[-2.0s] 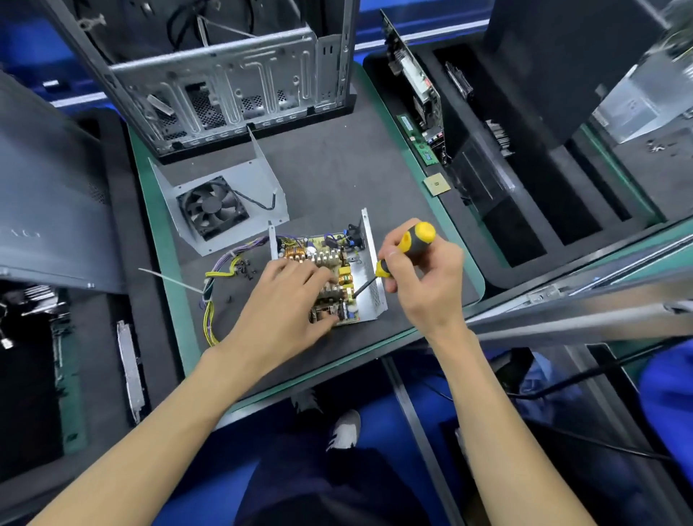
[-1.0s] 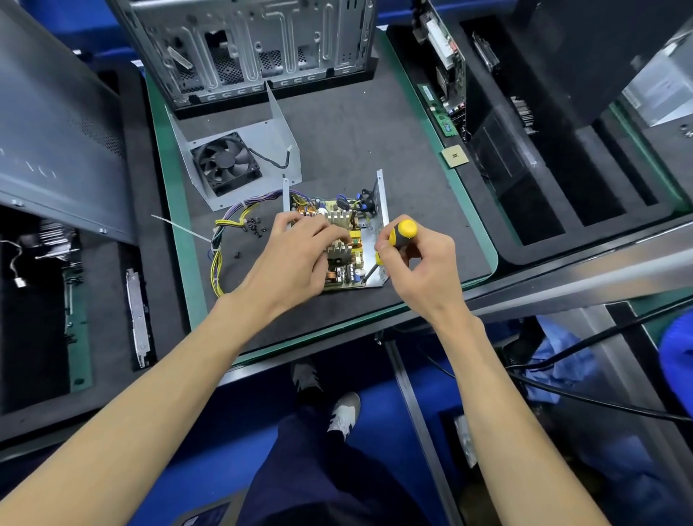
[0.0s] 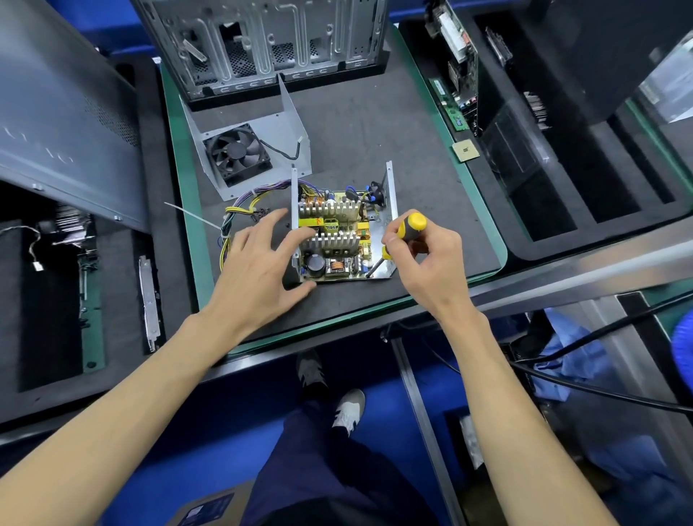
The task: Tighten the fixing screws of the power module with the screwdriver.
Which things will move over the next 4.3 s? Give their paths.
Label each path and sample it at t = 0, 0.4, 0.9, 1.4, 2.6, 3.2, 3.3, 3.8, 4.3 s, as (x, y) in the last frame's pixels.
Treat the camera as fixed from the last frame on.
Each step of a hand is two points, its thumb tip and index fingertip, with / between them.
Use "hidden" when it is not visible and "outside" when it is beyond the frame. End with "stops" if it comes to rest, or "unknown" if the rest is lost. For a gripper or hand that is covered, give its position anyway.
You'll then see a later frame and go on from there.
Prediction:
left hand: (309, 285)/(306, 231) (317, 274)/(307, 234) (315, 268)/(304, 230) (314, 268)/(304, 233) (317, 266)/(306, 226) (318, 264)/(307, 229) (319, 266)/(307, 228) (322, 267)/(305, 230) (397, 229)/(352, 209)
right hand: (391, 228)/(393, 246) (391, 226)/(392, 243) (388, 227)/(392, 245) (385, 230)/(390, 245) (389, 226)/(392, 241) (382, 231)/(387, 248) (380, 232)/(385, 248) (377, 235)/(383, 250) (349, 248)/(373, 238)

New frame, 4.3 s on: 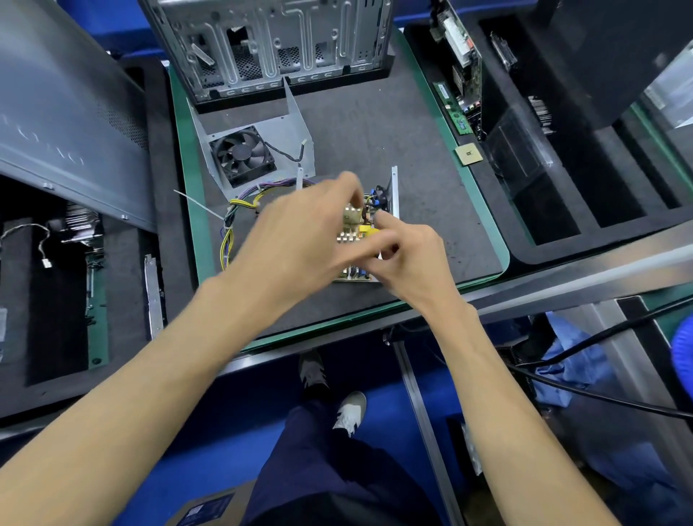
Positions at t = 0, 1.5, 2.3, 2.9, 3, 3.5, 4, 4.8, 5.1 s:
yellow and black screwdriver: hidden (373, 242) (340, 183) (344, 184) (346, 187) (357, 198) (362, 204) (379, 191) (376, 202)
small black screw: hidden hidden hidden hidden hidden hidden hidden (303, 197) (304, 212)
left hand: (397, 231)/(353, 210) (394, 244)/(381, 225) (257, 242)/(265, 239) (266, 220)/(268, 222) (266, 220)/(267, 223) (264, 231)/(269, 231) (285, 243)/(284, 245) (294, 199)/(303, 196) (299, 211)/(310, 208)
right hand: (350, 249)/(374, 240) (374, 258)/(365, 244) (356, 160)/(352, 167) (358, 162)/(357, 171) (360, 167)/(357, 175) (373, 178)/(369, 185) (376, 183)/(374, 191) (404, 178)/(400, 187) (403, 185)/(395, 193)

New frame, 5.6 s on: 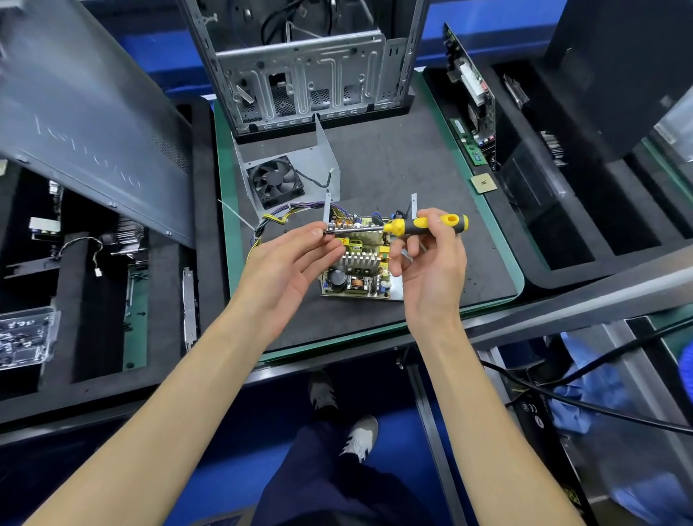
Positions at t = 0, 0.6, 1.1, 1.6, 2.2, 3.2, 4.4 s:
yellow and black screwdriver: (396, 227) (416, 244) (398, 260) (357, 268) (350, 270) (330, 255) (360, 246)
small black screw: (326, 231) (343, 240) (342, 284) hidden hidden hidden hidden
left hand: (319, 236)/(327, 232) (336, 242)/(343, 240) (305, 259)/(301, 257) (295, 310)/(315, 284) (301, 311)/(318, 281) (337, 265)/(328, 245) (295, 267)/(311, 252)
right hand: (426, 216)/(415, 220) (448, 237)/(436, 236) (411, 240)/(407, 248) (341, 267)/(345, 270) (335, 271)/(339, 274) (326, 271)/(335, 266) (363, 227)/(365, 240)

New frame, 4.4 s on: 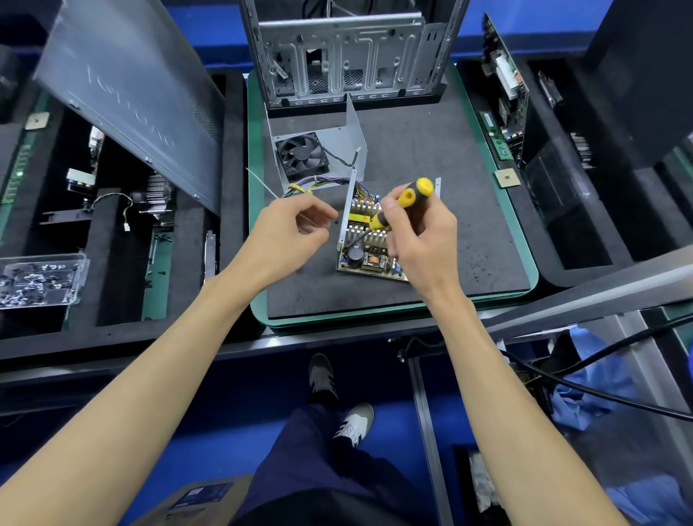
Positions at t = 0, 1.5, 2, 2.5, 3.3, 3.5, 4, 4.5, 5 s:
yellow and black screwdriver: (383, 218) (411, 189) (413, 196) (384, 230) (368, 235) (364, 233) (352, 225) (364, 219) (382, 214)
left hand: (317, 234)/(334, 222) (336, 215)/(346, 211) (336, 201)/(352, 209) (315, 239)/(340, 234) (318, 240)/(340, 234) (321, 210)/(334, 221) (355, 233)/(368, 221) (365, 220)/(366, 209) (318, 224)/(336, 225)
right hand: (388, 199)/(389, 212) (429, 169)/(421, 178) (431, 176)/(422, 185) (370, 225)/(370, 233) (352, 236)/(356, 242) (341, 234)/(362, 241) (347, 243)/(339, 229) (349, 232)/(350, 234) (370, 216)/(371, 228)

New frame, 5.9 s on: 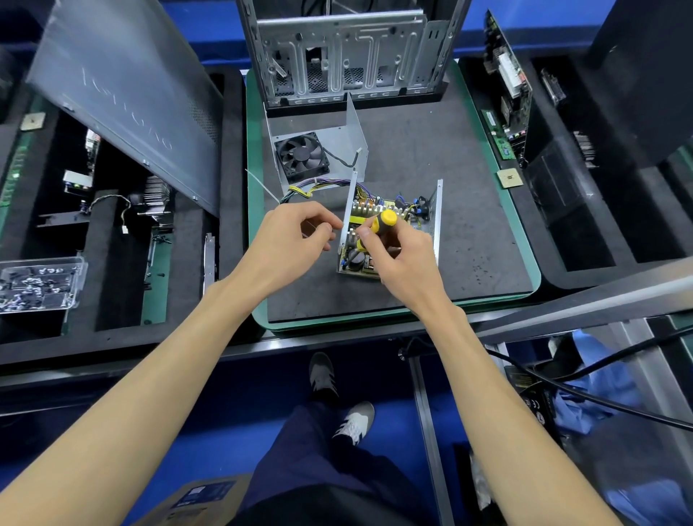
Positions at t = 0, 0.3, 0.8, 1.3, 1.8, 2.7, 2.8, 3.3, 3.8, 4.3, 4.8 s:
yellow and black screwdriver: (379, 224) (390, 223) (407, 195) (411, 192) (413, 190) (416, 212) (401, 227) (384, 239) (376, 240) (349, 248) (345, 231)
small black screw: hidden hidden (355, 226) (343, 215) (346, 212) (362, 241) hidden hidden hidden hidden hidden
left hand: (321, 226)/(340, 229) (322, 227)/(339, 226) (352, 236)/(356, 232) (335, 221)/(341, 215) (341, 215)/(348, 212) (324, 211)/(328, 221) (324, 223)/(330, 228) (328, 230)/(343, 229) (327, 231)/(343, 230) (353, 201)/(340, 225) (358, 243)/(363, 228)
right hand: (364, 228)/(363, 237) (395, 205)/(387, 220) (421, 172)/(406, 184) (432, 168)/(414, 178) (433, 167)/(415, 178) (433, 189)/(421, 202) (409, 204)/(402, 216) (368, 235)/(368, 241) (359, 239)/(359, 245) (328, 249)/(351, 252) (342, 251)/(336, 236)

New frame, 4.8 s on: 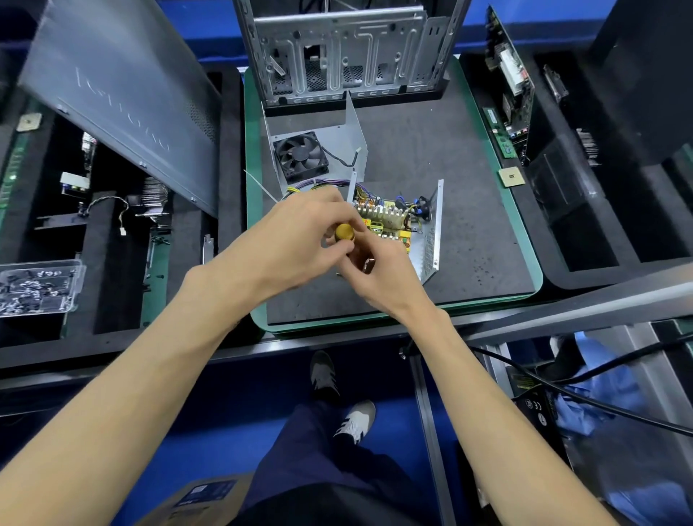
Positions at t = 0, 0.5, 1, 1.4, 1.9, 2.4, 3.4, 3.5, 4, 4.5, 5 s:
yellow and black screwdriver: (344, 233) (346, 234) (352, 227) (374, 231) (377, 243) (389, 237) (404, 195) (405, 195) (399, 194) stops
left hand: (357, 246)/(362, 230) (350, 239)/(351, 229) (356, 238)/(366, 217) (336, 228)/(345, 220) (330, 238)/(338, 232) (325, 245)/(334, 241) (345, 228)/(340, 231) (348, 228)/(339, 233) (345, 223)/(340, 226) (344, 223)/(343, 224) (348, 229)/(347, 227)
right hand: (341, 253)/(336, 237) (339, 249)/(337, 242) (346, 243)/(342, 235) (359, 233)/(362, 235) (359, 243)/(363, 243) (375, 232)/(375, 236) (422, 174)/(416, 180) (422, 171)/(415, 178) (412, 169)/(407, 177) (409, 168)/(403, 176) (405, 175)/(404, 184)

